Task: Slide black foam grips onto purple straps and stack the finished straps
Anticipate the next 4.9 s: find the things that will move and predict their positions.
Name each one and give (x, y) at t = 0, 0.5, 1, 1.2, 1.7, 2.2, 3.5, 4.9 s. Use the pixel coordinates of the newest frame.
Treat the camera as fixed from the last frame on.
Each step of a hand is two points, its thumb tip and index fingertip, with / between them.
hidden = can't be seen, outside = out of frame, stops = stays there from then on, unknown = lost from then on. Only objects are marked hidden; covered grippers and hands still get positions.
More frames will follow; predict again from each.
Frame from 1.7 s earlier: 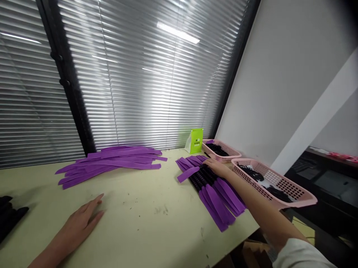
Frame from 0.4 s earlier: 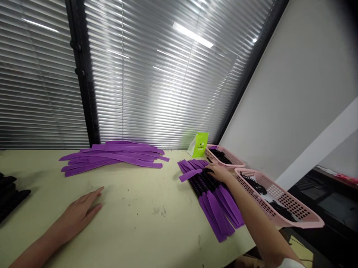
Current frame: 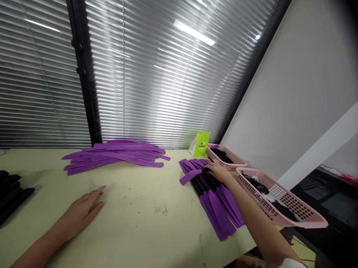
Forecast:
left hand: (102, 204)/(104, 187) (103, 203)/(105, 187) (102, 203)/(105, 187) (102, 203)/(106, 187) (102, 203)/(106, 188) (102, 203)/(105, 188) (102, 203)/(105, 188) (67, 196)/(57, 189)
right hand: (209, 172)/(203, 168) (210, 173)/(204, 168) (210, 172)/(204, 169) (209, 172)/(204, 170) (210, 172)/(204, 169) (222, 160)/(216, 157) (202, 164)/(195, 161) (145, 172)/(148, 166)

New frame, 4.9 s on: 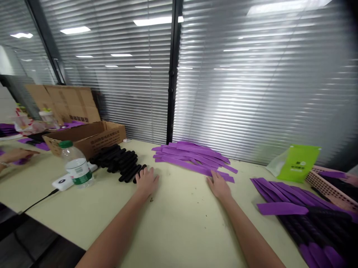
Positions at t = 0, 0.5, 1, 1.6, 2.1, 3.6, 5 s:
purple strap: (199, 170) (203, 174) (207, 190) (206, 190) (206, 189) (203, 189) (196, 190)
black foam grip: (145, 174) (153, 174) (156, 179) (165, 174) (164, 171) (213, 186) (210, 182)
left hand: (157, 176)/(152, 169) (155, 177)/(156, 169) (157, 181)/(162, 174) (167, 175)/(168, 165) (166, 175)/(164, 166) (169, 181)/(171, 176) (167, 182)/(166, 177)
right hand: (209, 177)/(211, 172) (205, 177)/(205, 177) (181, 191)/(179, 184) (177, 194)/(176, 183) (178, 193)/(177, 181) (216, 182)/(216, 181) (210, 181)/(213, 178)

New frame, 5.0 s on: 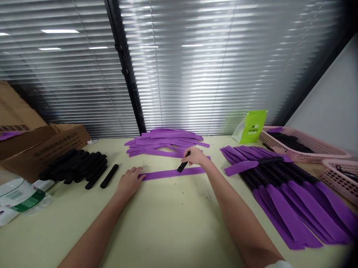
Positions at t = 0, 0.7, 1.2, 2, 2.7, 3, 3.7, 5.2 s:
black foam grip: (184, 162) (175, 160) (123, 163) (129, 167) (129, 168) (130, 168) (132, 168) (134, 169)
left hand: (144, 174)/(142, 169) (151, 175)/(150, 165) (130, 163)/(129, 160) (135, 167)/(132, 163) (136, 168)/(138, 161) (137, 169)/(139, 163) stops
right hand: (184, 161)/(186, 158) (173, 158)/(174, 157) (138, 179)/(140, 172) (140, 171)/(141, 163) (141, 170)/(138, 165) (143, 168)/(139, 167) (143, 166)/(140, 168) (141, 168)/(141, 169)

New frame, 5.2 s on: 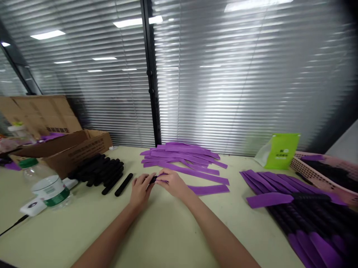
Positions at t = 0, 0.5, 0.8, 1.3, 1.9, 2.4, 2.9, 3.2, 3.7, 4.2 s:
purple strap: (186, 188) (183, 187) (180, 187) (177, 187) (175, 185) (171, 186) (167, 186) (165, 184) (163, 184) (162, 186)
right hand: (155, 182)/(155, 183) (156, 182)/(154, 181) (157, 180)/(154, 176) (158, 180)/(154, 175) (158, 180)/(155, 175) (157, 184)/(153, 184) (157, 182)/(154, 180) (157, 183)/(154, 177) (157, 184)/(154, 180) (158, 184)/(155, 182)

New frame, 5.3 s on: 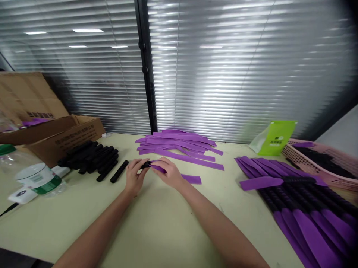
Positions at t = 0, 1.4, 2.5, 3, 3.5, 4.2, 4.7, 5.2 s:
purple strap: (157, 168) (156, 173) (153, 175) (114, 169) (117, 174) (129, 168) (141, 167) (156, 163)
black foam grip: (142, 165) (144, 168) (143, 169) (139, 165) (140, 169) (142, 167) (141, 167) (156, 163)
left hand: (149, 166)/(150, 160) (148, 168)/(151, 163) (149, 172)/(151, 166) (134, 161)/(133, 160) (125, 156)/(130, 169) (136, 161)/(132, 169) (136, 160)/(132, 169) (132, 157)/(132, 161)
right hand: (154, 170)/(150, 165) (153, 172)/(150, 170) (145, 181)/(149, 175) (153, 172)/(155, 165) (158, 172)/(161, 172) (166, 167)/(168, 167) (177, 163)/(178, 163) (189, 151)/(190, 152)

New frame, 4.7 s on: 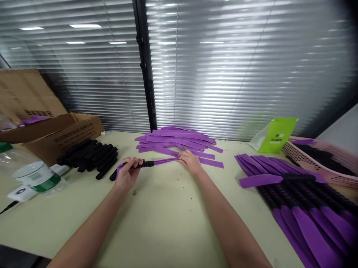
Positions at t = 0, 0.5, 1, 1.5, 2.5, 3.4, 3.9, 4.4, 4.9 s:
purple strap: (140, 165) (155, 161) (166, 163) (166, 167) (167, 165) (161, 167) (158, 166) (151, 160) (135, 161)
black foam grip: (140, 165) (155, 161) (166, 163) (166, 167) (170, 165) (162, 166) (160, 165) (151, 156) (137, 161)
left hand: (135, 158)/(131, 167) (131, 154)/(131, 159) (137, 157)/(130, 162) (140, 161)/(129, 157) (136, 161)/(135, 162) (152, 172)/(152, 174) (151, 167)/(149, 173) (152, 166)/(154, 164) (150, 164)/(147, 162)
right hand: (176, 161)/(178, 161) (189, 149)/(189, 150) (199, 147)/(202, 153) (194, 154)/(195, 150) (172, 167)/(170, 164) (169, 164)/(165, 163) (169, 163)/(163, 161) (166, 158)/(162, 152) (152, 171)/(153, 161)

